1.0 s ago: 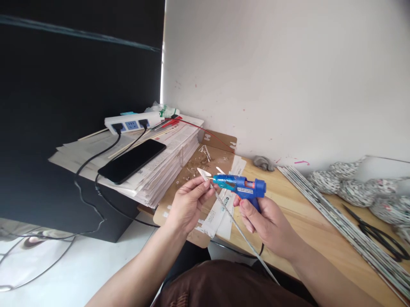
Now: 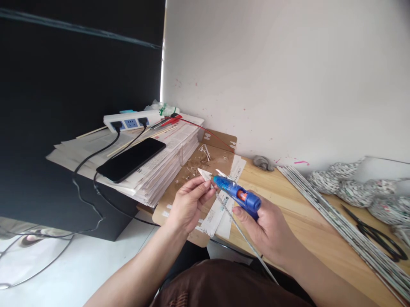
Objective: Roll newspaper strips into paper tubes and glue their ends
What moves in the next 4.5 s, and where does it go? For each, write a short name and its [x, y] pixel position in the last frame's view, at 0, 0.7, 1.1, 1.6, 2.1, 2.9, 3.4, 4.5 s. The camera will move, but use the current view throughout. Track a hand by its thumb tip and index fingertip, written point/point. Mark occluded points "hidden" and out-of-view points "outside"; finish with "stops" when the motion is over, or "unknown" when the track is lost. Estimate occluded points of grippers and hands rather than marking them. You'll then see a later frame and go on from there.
blue hot glue gun: [242, 197] [249, 180] [251, 180] [251, 187] [249, 193] [245, 195] [244, 197] [212, 173]
rolled newspaper tube: [238, 228] [237, 228] [238, 228] [239, 227] [239, 229] [239, 230] [237, 228] [226, 240]
left hand: [210, 184]/[207, 179] [210, 186]/[207, 182] [211, 185]/[208, 181] [211, 183]/[209, 181] [211, 184]/[208, 179] [210, 186]/[208, 181] [209, 185]/[207, 181] [198, 202]/[194, 197]
right hand: [237, 209]/[238, 210] [253, 210]/[239, 190] [252, 207]/[239, 193] [251, 205]/[238, 204] [245, 214]/[238, 216] [241, 214]/[239, 219] [240, 215]/[237, 212] [209, 173]/[208, 176]

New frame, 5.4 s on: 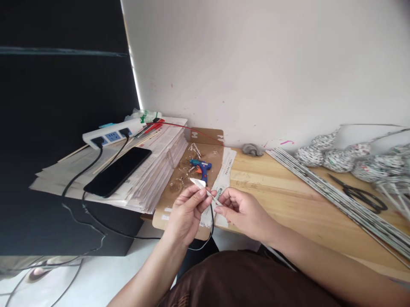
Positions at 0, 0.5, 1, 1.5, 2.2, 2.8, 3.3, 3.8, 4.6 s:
rolled newspaper tube: [238, 222] [265, 226] [272, 234] [271, 230] [274, 228] [277, 230] [274, 231] [276, 231] [278, 234]
left hand: [205, 191]/[202, 188] [223, 194]/[221, 191] [230, 199]/[227, 196] [231, 197]/[230, 195] [237, 196]/[234, 194] [238, 197]/[236, 197] [238, 198]/[237, 194] [238, 199]/[238, 194] [243, 200]/[241, 196]
right hand: [217, 211]/[220, 207] [241, 206]/[243, 215] [246, 214]/[246, 221] [249, 209]/[248, 219] [252, 208]/[248, 219] [255, 209]/[254, 223] [253, 210]/[248, 225] [255, 209]/[251, 225] [257, 211]/[253, 229]

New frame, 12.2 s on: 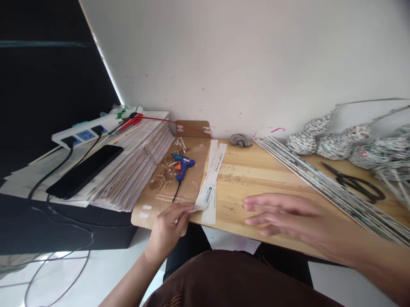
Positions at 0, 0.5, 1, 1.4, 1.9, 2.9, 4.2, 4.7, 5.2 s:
blue hot glue gun: [183, 165] [183, 165] [183, 165] [183, 165] [183, 165] [183, 165] [183, 165] [184, 163] [186, 157]
newspaper strip with green print: [211, 182] [214, 182] [227, 197] [236, 199] [236, 195] [234, 201] [226, 214] [229, 200] [229, 199]
left hand: [187, 213]/[194, 207] [190, 206]/[191, 205] [224, 236]/[226, 232] [222, 169]/[228, 160] [223, 160]/[224, 166] [225, 235]/[235, 254] [264, 201]/[260, 208] [181, 179]/[179, 178] [182, 169]/[180, 169]
right hand: [273, 217]/[258, 205] [219, 185]/[214, 190] [229, 172]/[229, 174] [233, 170]/[235, 174] [235, 168]/[237, 174] [250, 157]/[249, 161] [233, 172]/[236, 174] stops

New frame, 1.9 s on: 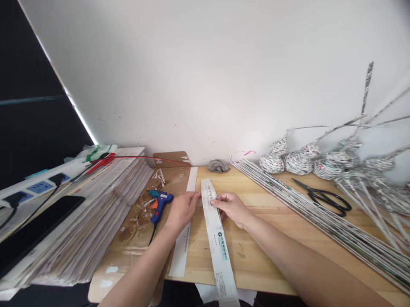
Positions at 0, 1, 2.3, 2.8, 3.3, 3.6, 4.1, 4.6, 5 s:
blue hot glue gun: [161, 200] [161, 200] [161, 200] [161, 200] [164, 192] stops
newspaper strip with green print: [217, 232] [214, 241] [203, 264] [208, 241] [209, 240] [207, 242] [211, 233] [214, 239] [213, 239]
left hand: [199, 193]/[202, 197] [206, 292]/outside [239, 239]/[238, 247] [156, 222]/[154, 220] [158, 209]/[156, 209] [187, 209]/[195, 209] [212, 191]/[213, 193] [217, 197]/[222, 202] [217, 198]/[222, 203]
right hand: [211, 201]/[215, 205] [223, 187]/[224, 191] [206, 207]/[212, 209] [207, 206]/[212, 208] [207, 206]/[212, 208] [205, 212]/[211, 213] [218, 233]/[216, 233] unknown

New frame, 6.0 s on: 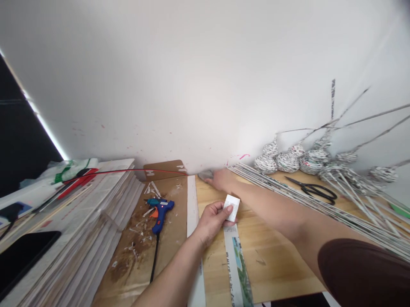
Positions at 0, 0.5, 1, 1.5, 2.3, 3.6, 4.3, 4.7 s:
newspaper strip with green print: [234, 252] [234, 250] [234, 250] [233, 249] [233, 250] [248, 239] stops
crumpled gray cloth: [207, 175] [212, 171] [212, 170] [208, 172] [210, 173] [217, 172] [218, 170] [218, 169]
left hand: [233, 206]/[235, 211] [232, 205]/[234, 209] [231, 204]/[232, 209] [229, 204]/[231, 208] [231, 204]/[232, 208] [212, 174]/[214, 170] [216, 173]/[214, 173] [220, 172]/[218, 173]
right hand: [205, 179]/[215, 178] [213, 173]/[216, 174] [210, 169]/[221, 163] [213, 175]/[213, 172] [214, 177]/[214, 170] [236, 197]/[228, 200] stops

